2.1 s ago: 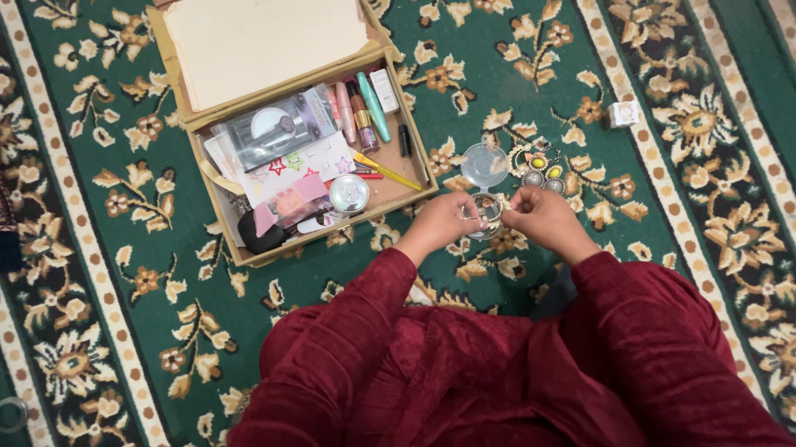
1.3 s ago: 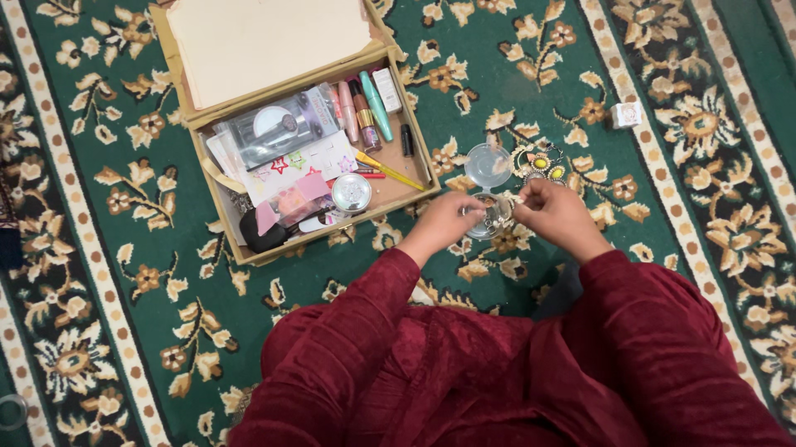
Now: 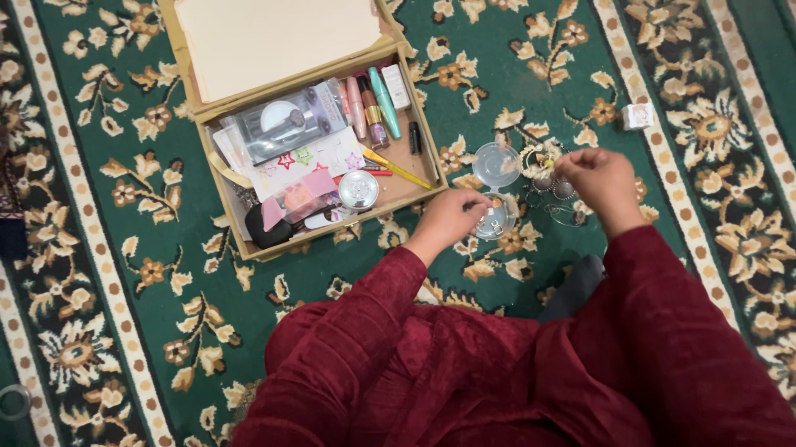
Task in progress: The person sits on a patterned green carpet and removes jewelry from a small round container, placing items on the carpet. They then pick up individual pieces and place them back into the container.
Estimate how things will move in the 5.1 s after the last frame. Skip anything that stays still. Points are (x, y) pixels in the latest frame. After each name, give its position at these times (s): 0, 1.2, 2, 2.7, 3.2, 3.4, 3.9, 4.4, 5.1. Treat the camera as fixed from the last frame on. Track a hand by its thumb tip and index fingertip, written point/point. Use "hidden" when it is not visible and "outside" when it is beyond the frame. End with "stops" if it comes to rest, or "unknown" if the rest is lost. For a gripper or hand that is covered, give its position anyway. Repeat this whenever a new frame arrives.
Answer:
pearl and gold jewelry piece: (540, 161) (534, 129) stops
peach stone ring: hidden hidden (491, 204) (495, 196) (486, 195) (490, 196) (570, 157) (561, 123) (561, 127)
left hand: (485, 207)/(488, 206) (464, 209)/(469, 207) (480, 212)/(482, 200) (485, 204)/(487, 197) (485, 206)/(489, 177) (486, 206)/(497, 176) (484, 199)/(489, 173) (484, 190)/(488, 171) (476, 188)/(483, 178)
right hand: (560, 163)/(560, 164) (505, 215)/(506, 208) (501, 206)/(498, 209) (505, 200)/(503, 199) (497, 200)/(490, 191) (495, 201)/(488, 203) (580, 152)/(574, 153) (567, 127)/(573, 124) (536, 159)/(543, 156)

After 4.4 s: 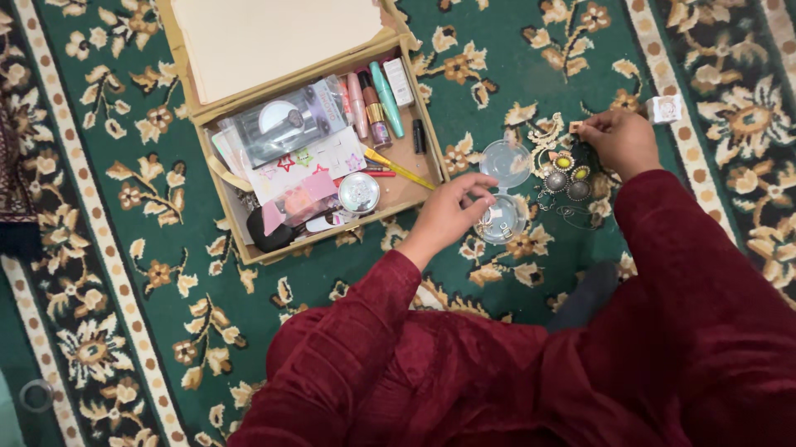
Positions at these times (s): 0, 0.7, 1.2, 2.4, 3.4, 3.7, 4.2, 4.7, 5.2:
sparkly open-circle ring: (486, 216) (486, 216) hidden (493, 222) (561, 188) (609, 172) (603, 175) stops
thin metal chain: hidden hidden hidden hidden hidden hidden (511, 202) (499, 203) (553, 189)
left hand: (487, 203)/(492, 182) (480, 199)/(487, 190) (478, 201)/(486, 196) (489, 217)/(489, 214) (483, 215)/(488, 209) (483, 217)/(491, 206) (486, 204)/(491, 193) (460, 177)/(461, 168) (471, 193)/(476, 181)
right hand: (582, 131)/(588, 128) (545, 169)/(553, 165) (499, 233)/(493, 217) (510, 222)/(506, 221) (581, 185)/(580, 179) (621, 173)/(621, 168) (533, 203)/(532, 191) (539, 225)/(532, 225) (593, 189)/(575, 188)

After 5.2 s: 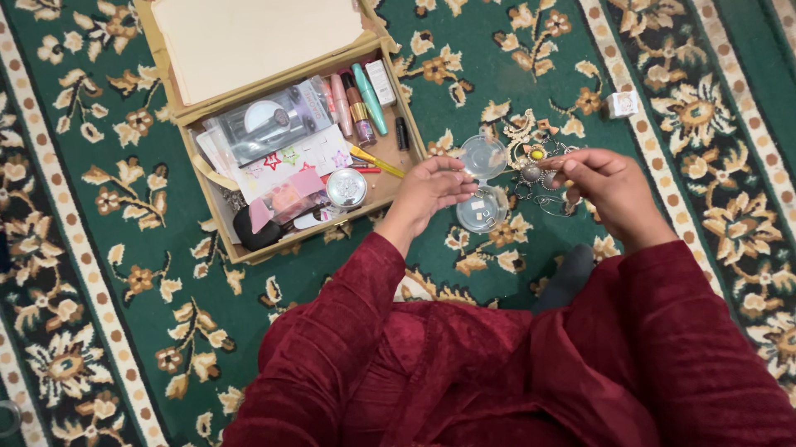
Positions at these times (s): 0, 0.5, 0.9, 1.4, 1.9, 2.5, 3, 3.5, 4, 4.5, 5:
thin metal chain: (532, 166) (539, 171) (528, 174) (527, 189) (527, 191) hidden hidden hidden hidden hidden hidden
left hand: (455, 176)/(460, 165) (460, 177)/(466, 169) (461, 176)/(467, 168) (460, 174)/(467, 168) (459, 174)/(467, 167) (458, 181)/(468, 175) (458, 182)/(469, 176) (468, 194)/(472, 185) (456, 180)/(463, 179) (470, 191)/(472, 184) (476, 186)/(476, 181)
right hand: (568, 163)/(552, 164) (568, 163)/(555, 168) (550, 169)/(535, 171) (566, 175)/(549, 177) (546, 186)/(540, 181) (484, 206)/(484, 194) (483, 201)/(491, 200) (498, 192)/(503, 190) (470, 199)/(475, 195) (487, 194)/(482, 190) (486, 190)/(485, 182)

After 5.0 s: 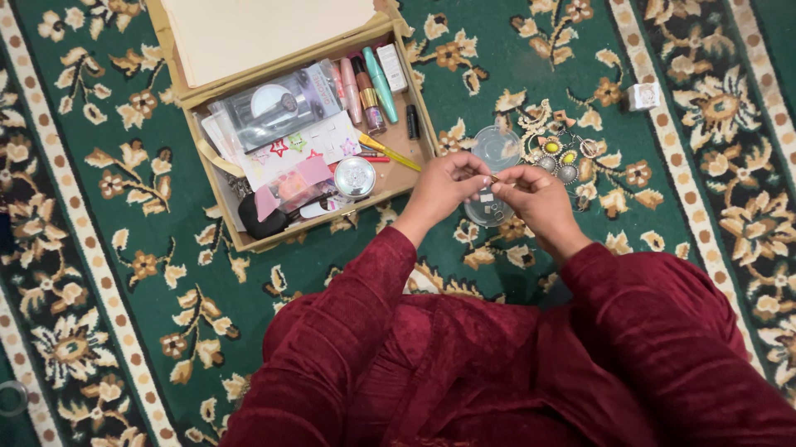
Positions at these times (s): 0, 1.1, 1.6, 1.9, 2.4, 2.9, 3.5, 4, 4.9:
right hand: (496, 185)/(496, 177) (498, 212)/(507, 199) (506, 194)/(517, 194) (513, 194)/(504, 189) (518, 186)/(505, 177) (512, 188)/(504, 180) (509, 189)/(506, 183) (510, 190)/(500, 175) (506, 187)/(507, 173)

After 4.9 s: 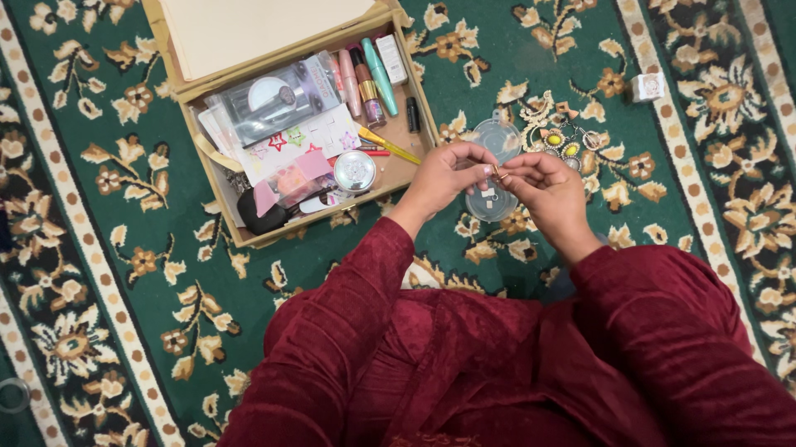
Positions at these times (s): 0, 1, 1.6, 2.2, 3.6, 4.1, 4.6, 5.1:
stack of thin gold rings: (499, 171) (588, 175) (594, 162) stops
small gold ornament: hidden hidden hidden hidden hidden (500, 183) (511, 175) (565, 158)
right hand: (509, 179)/(510, 164) (593, 179)/(594, 178) (596, 163)/(600, 155) (597, 155)/(596, 145) (509, 188)/(511, 183) (504, 183)/(499, 184) (515, 177)/(507, 182) (564, 159)/(564, 160)

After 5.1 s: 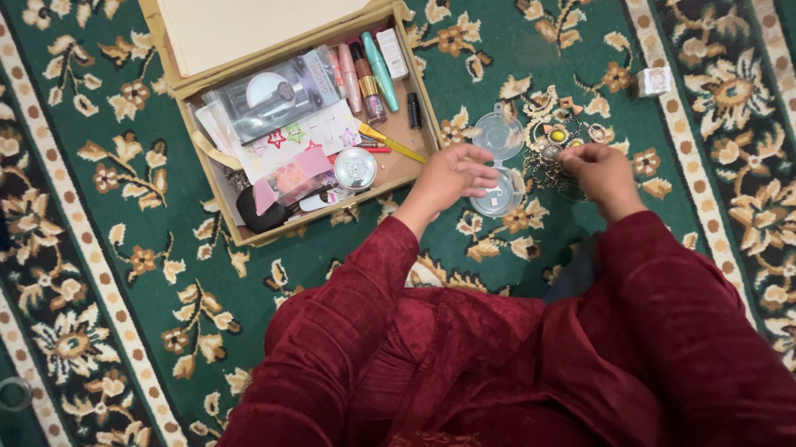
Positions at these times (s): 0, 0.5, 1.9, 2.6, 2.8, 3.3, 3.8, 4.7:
tiny stud earring: hidden hidden hidden hidden hidden hidden (496, 169) (547, 155)
left hand: (477, 168)/(489, 159) (478, 183)/(489, 154) (467, 161)/(483, 150) (467, 159)/(484, 149) (467, 160)/(484, 150) (467, 161)/(485, 152) (492, 171)/(493, 167) (485, 176)/(489, 175)
right hand: (565, 156)/(565, 156) (512, 178)/(511, 166) (547, 163)/(551, 156) (503, 191)/(508, 186) (500, 193)/(499, 184) (496, 189)/(503, 186) (505, 167)/(502, 173) (549, 159)/(554, 154)

